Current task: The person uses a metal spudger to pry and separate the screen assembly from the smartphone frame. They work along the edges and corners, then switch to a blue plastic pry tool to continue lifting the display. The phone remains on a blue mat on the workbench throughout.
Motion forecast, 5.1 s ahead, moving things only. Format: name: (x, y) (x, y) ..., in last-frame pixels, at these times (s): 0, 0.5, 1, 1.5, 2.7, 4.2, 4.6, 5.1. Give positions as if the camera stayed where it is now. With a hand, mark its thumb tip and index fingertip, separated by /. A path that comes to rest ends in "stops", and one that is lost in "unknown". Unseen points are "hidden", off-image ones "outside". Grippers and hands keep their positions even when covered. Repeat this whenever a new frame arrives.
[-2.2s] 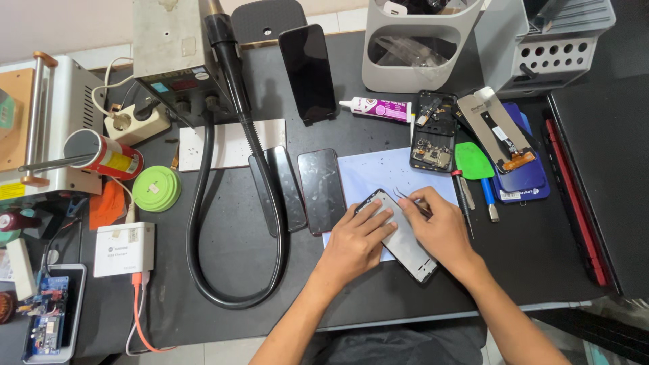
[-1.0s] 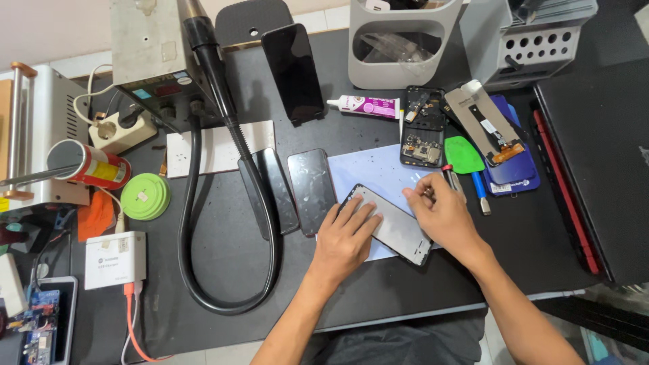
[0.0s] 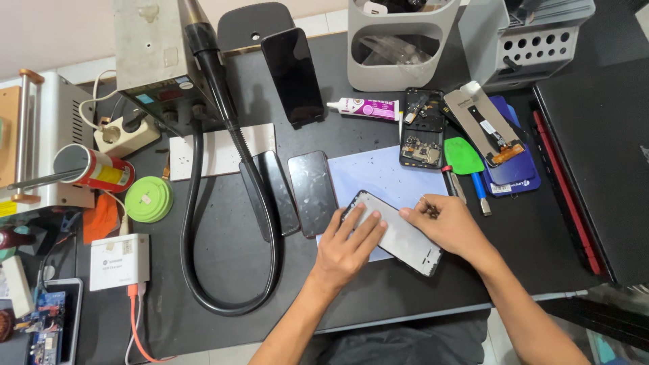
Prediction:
phone frame with grey inner plate: (396, 232) (397, 234) (395, 233) (391, 228) (367, 203) (344, 182) stops
blue pry tool with metal tips: (480, 189) (480, 189) (480, 189) (480, 189) (480, 189) (482, 198) (515, 217) (412, 148)
curved metal tweezers: (431, 212) (426, 217) (434, 218) (432, 216) (431, 208) (457, 201) stops
left hand: (372, 233)/(380, 221) (373, 232)/(380, 219) (373, 235)/(378, 221) (367, 231)/(374, 216) (331, 197)/(311, 169) (306, 154)/(324, 130) (309, 154)/(324, 130) (311, 151)/(323, 127)
right hand: (402, 213)/(417, 223) (405, 217)/(407, 217) (412, 221)/(421, 227) (411, 219)/(408, 213) (402, 210)/(399, 212) (483, 216)/(492, 200) (517, 238)/(504, 224) (391, 162)/(393, 146)

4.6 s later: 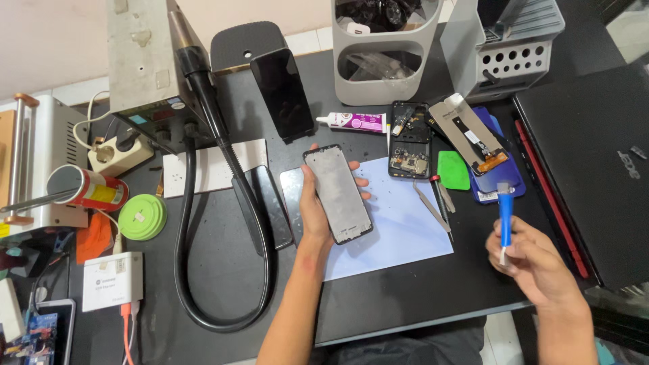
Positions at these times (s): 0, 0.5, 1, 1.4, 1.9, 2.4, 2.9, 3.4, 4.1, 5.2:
phone frame with grey inner plate: (339, 194) (338, 193) (345, 195) (343, 195) (347, 197) (348, 198) (349, 199) (351, 200) (356, 201) (357, 202)
blue pry tool with metal tips: (505, 223) (400, 159) (404, 174) (400, 197) (399, 196) (399, 185) (400, 191) (399, 180) (406, 174) (407, 167)
left hand: (301, 167)/(316, 143) (303, 164)/(315, 140) (319, 165)/(326, 144) (317, 165)/(321, 146) (323, 164)/(329, 146) (326, 166)/(331, 147) (327, 165)/(332, 147) (331, 166)/(337, 148) (338, 167)/(349, 150) (339, 165)/(353, 149)
right hand: (508, 245)/(496, 230) (381, 173)/(382, 157) (398, 173)/(393, 171) (383, 207)/(388, 207) (386, 206)/(389, 206) (383, 190)/(389, 194) (384, 199)/(387, 196) (387, 182)/(392, 183) (390, 175)/(394, 174) (393, 160)/(389, 157)

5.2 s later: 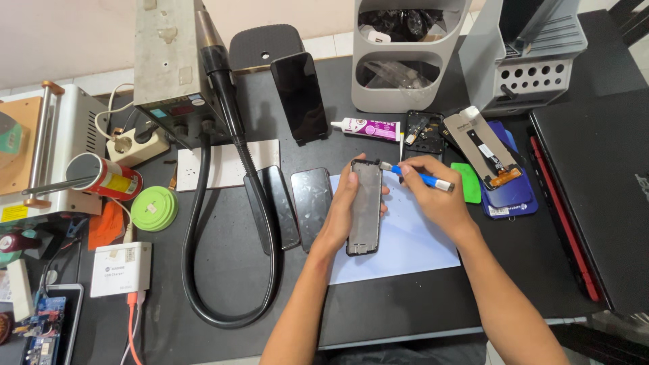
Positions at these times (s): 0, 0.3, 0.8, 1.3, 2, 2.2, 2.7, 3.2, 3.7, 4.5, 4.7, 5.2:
phone frame with grey inner plate: (365, 208) (365, 207) (365, 208) (366, 208) (366, 207) (361, 203) (358, 200) (353, 197) (367, 208) (373, 221) stops
blue pry tool with metal tips: (418, 176) (418, 180) (415, 179) (417, 193) (416, 199) (415, 204) (416, 197) (413, 203) (420, 182) (418, 184) (411, 184) (402, 195)
left hand: (350, 170)/(364, 155) (350, 171)/(363, 156) (350, 172)/(364, 157) (352, 173)/(364, 156) (350, 173)/(362, 156) (338, 168)/(351, 151) (332, 167)/(347, 150) (322, 169)/(337, 149) (333, 170)/(366, 157) (348, 173)/(397, 185) (358, 176)/(400, 191) (357, 179)/(394, 177)
right hand: (404, 169)/(400, 165) (406, 171)/(404, 167) (403, 175)/(402, 171) (400, 189)/(401, 186) (400, 199)/(399, 198) (395, 212)/(397, 210) (397, 197)/(396, 199) (397, 208)/(397, 212) (406, 180)/(405, 175) (406, 179)/(409, 174) (398, 182)/(399, 177) (392, 195)/(393, 192)

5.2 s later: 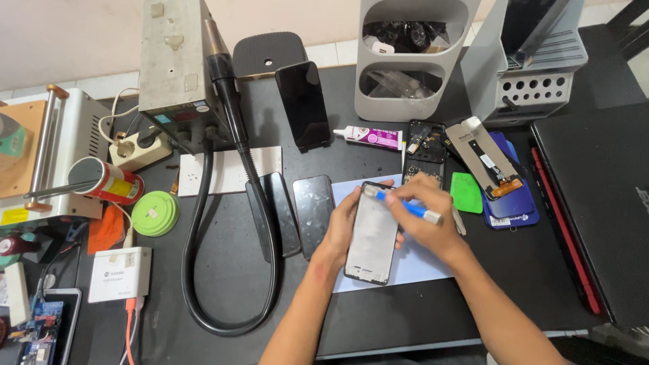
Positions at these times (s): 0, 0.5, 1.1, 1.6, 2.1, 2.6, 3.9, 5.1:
phone frame with grey inner plate: (373, 233) (373, 234) (378, 246) (380, 242) (377, 198) (342, 201) (339, 202) (337, 203)
blue pry tool with metal tips: (404, 204) (401, 208) (405, 188) (407, 187) (428, 175) (396, 196) (400, 197) (395, 201)
left hand: (359, 186)/(395, 186) (357, 196)/(392, 189) (376, 208)/(407, 218) (372, 201)/(404, 201) (379, 227)/(360, 162) (339, 190)/(345, 174) (319, 185)/(341, 172) (320, 187)/(341, 173)
right hand: (393, 203)/(395, 200) (389, 204)/(391, 201) (386, 209)/(389, 189) (393, 198)/(394, 193) (412, 173)/(410, 176) (381, 204)/(383, 198) (383, 205)/(387, 200) (388, 212)/(385, 209)

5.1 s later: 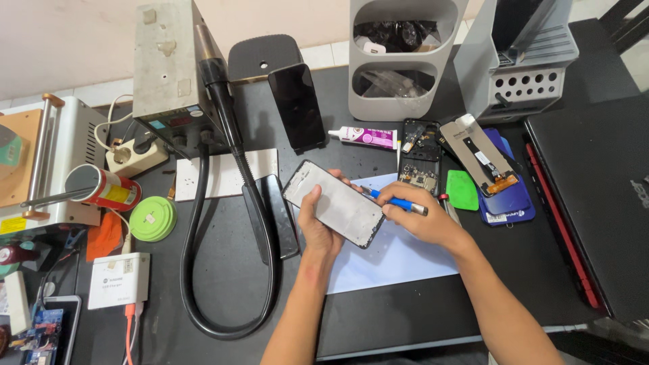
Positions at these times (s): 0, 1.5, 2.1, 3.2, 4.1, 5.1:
phone frame with grey inner plate: (334, 204) (332, 203) (336, 202) (338, 203) (346, 206) (347, 203)
blue pry tool with metal tips: (392, 200) (411, 183) (389, 197) (412, 197) (402, 214) (429, 225)
left hand: (317, 188)/(338, 173) (317, 188)/(333, 174) (327, 188)/(339, 173) (326, 186)/(345, 175) (339, 190)/(355, 180) (305, 182)/(357, 178)
right hand: (385, 212)/(382, 208) (397, 187)/(400, 187) (376, 203)/(379, 198) (397, 197)/(400, 193) (390, 219)/(392, 214) (418, 228)/(416, 215)

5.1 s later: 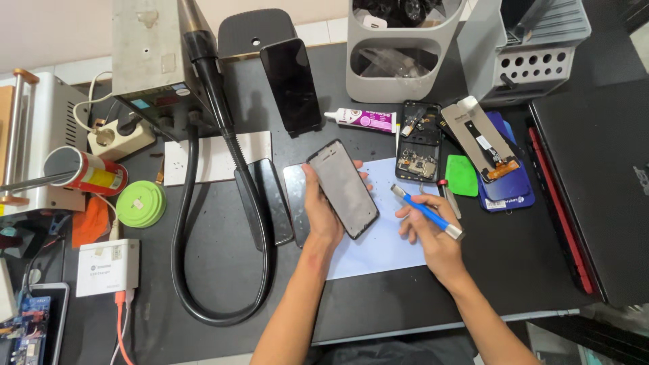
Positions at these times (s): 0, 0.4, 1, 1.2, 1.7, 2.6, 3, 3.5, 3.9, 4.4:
phone frame with grey inner plate: (343, 189) (343, 190) (341, 189) (343, 189) (347, 191) (353, 196) stops
blue pry tool with metal tips: (426, 211) (419, 217) (409, 231) (409, 220) (411, 235) (411, 233) (416, 228) (407, 188) (415, 184) (411, 191)
left hand: (300, 166)/(354, 162) (301, 166)/(356, 167) (300, 168)/(353, 168) (301, 165)/(355, 168) (306, 164)/(360, 170) (320, 160)/(370, 178) (319, 161)/(369, 178) (319, 161)/(366, 173) (320, 160)/(366, 172) (321, 160)/(365, 167)
right hand: (415, 213)/(413, 201) (407, 217)/(407, 210) (395, 225)/(398, 221) (397, 223)/(400, 213) (395, 227)/(402, 227) (396, 226)/(400, 229) (403, 215)/(406, 229) (390, 175)/(394, 186) (400, 181)/(396, 172) (394, 186)/(391, 168)

